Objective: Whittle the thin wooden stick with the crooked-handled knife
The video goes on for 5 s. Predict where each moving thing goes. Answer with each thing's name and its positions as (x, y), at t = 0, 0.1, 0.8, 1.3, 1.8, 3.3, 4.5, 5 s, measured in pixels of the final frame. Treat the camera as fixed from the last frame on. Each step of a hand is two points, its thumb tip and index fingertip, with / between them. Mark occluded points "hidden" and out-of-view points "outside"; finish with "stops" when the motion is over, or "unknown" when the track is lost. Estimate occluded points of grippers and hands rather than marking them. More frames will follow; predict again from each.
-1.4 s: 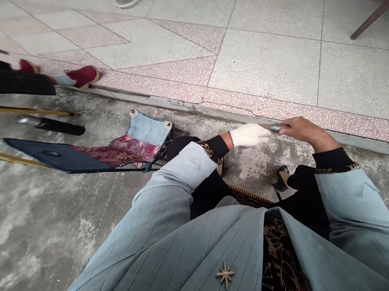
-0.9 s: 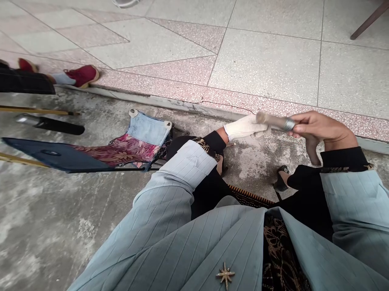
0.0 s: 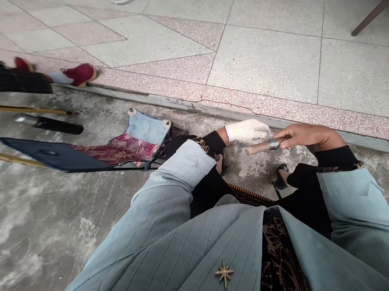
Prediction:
crooked-handled knife with metal band: (282, 143) (291, 129) (282, 135) (298, 112) hidden (298, 113) (286, 127) (301, 113)
right hand: (282, 149)/(276, 149) (291, 135)/(282, 133) (281, 140)/(281, 140) (292, 113)/(292, 114) unknown

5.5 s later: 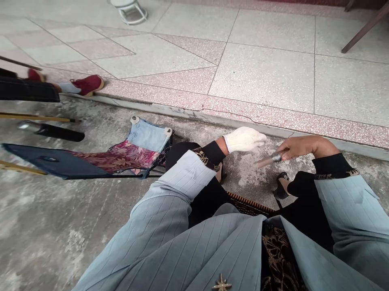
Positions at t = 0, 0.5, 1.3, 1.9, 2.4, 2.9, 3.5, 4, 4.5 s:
crooked-handled knife with metal band: (283, 155) (294, 125) (290, 139) (292, 130) (282, 156) (305, 127) (300, 144) (290, 133) (297, 146)
right hand: (283, 157)/(280, 155) (287, 119)/(287, 123) (283, 143)/(276, 142) (282, 125)/(282, 126) (281, 160)/(271, 156) (297, 122)/(292, 123) (295, 150)/(284, 145) (285, 135)/(284, 132) (291, 152)/(282, 148)

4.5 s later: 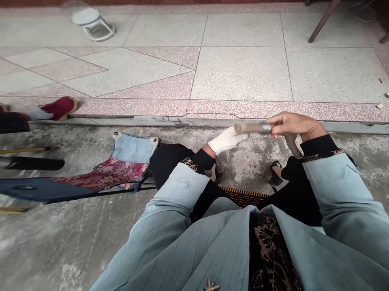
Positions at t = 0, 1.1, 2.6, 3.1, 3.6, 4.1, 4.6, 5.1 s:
crooked-handled knife with metal band: (274, 129) (273, 122) (265, 126) (271, 132) (266, 128) (268, 133) (265, 135) (272, 126)
left hand: (248, 135)/(248, 140) (253, 134)/(253, 141) (254, 142)/(251, 143) (251, 138)/(251, 137) (253, 142)/(250, 142) (250, 133)/(248, 138) (252, 142)/(249, 143) (252, 134)/(253, 136)
right hand: (268, 135)/(261, 135) (268, 126)/(264, 127) (263, 130)/(264, 129) (267, 137)/(266, 138) (264, 132)/(265, 132) (265, 137)/(260, 137) (265, 138)/(265, 139) (269, 131)/(263, 130)

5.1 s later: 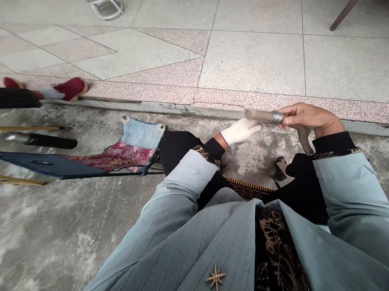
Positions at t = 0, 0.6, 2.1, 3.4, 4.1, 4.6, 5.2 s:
crooked-handled knife with metal band: (284, 120) (274, 135) (289, 107) (283, 113) (286, 108) (277, 134) (286, 111)
left hand: (261, 127)/(261, 129) (260, 137)/(257, 138) (264, 123)/(264, 129) (263, 133)/(260, 136) (266, 131)/(265, 135) (259, 125)/(259, 130) (263, 131)/(262, 135)
right hand: (281, 125)/(274, 124) (273, 140)/(273, 140) (281, 108)/(278, 111) (277, 116)/(279, 115) (279, 108)/(281, 110) (277, 138)/(272, 138) (279, 113)/(281, 114)

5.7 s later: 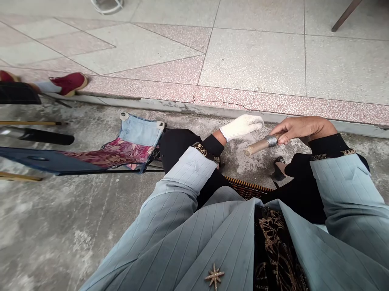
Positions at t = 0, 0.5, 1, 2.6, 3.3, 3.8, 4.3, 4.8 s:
crooked-handled knife with metal band: (279, 139) (284, 116) (292, 108) (277, 137) (277, 123) (287, 117) (280, 122) (291, 108)
left hand: (262, 125)/(262, 128) (265, 132)/(264, 136) (261, 123)/(262, 127) (261, 130)/(260, 134) (266, 138)/(262, 145) (261, 128)/(262, 130) (263, 136)/(259, 137) (260, 126)/(259, 128)
right hand: (279, 143)/(272, 143) (280, 119)/(281, 118) (285, 111)/(282, 113) (275, 142)/(274, 142) (274, 127)/(275, 127) (285, 122)/(279, 122) (273, 128)/(278, 126) (288, 107)/(286, 110)

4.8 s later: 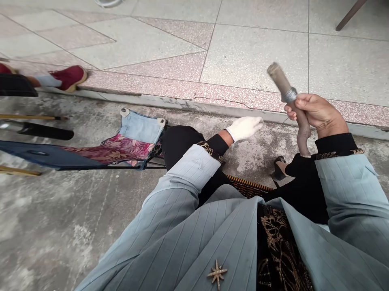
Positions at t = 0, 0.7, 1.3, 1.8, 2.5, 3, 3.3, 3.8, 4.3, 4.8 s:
crooked-handled knife with metal band: (295, 107) (278, 142) (280, 116) (285, 120) (281, 125) (295, 105) (282, 133) (292, 107) (281, 137) (290, 109)
left hand: (263, 124)/(262, 126) (263, 130)/(262, 130) (268, 134)/(267, 135) unknown
right hand: (292, 105)/(290, 108) (280, 143)/(276, 142) (271, 121)/(276, 120) (282, 126)/(276, 126) (278, 131)/(279, 130) (287, 102)/(288, 106) (279, 138)/(280, 135) (282, 105)/(286, 109) (275, 139)/(276, 135) (280, 105)/(284, 109)

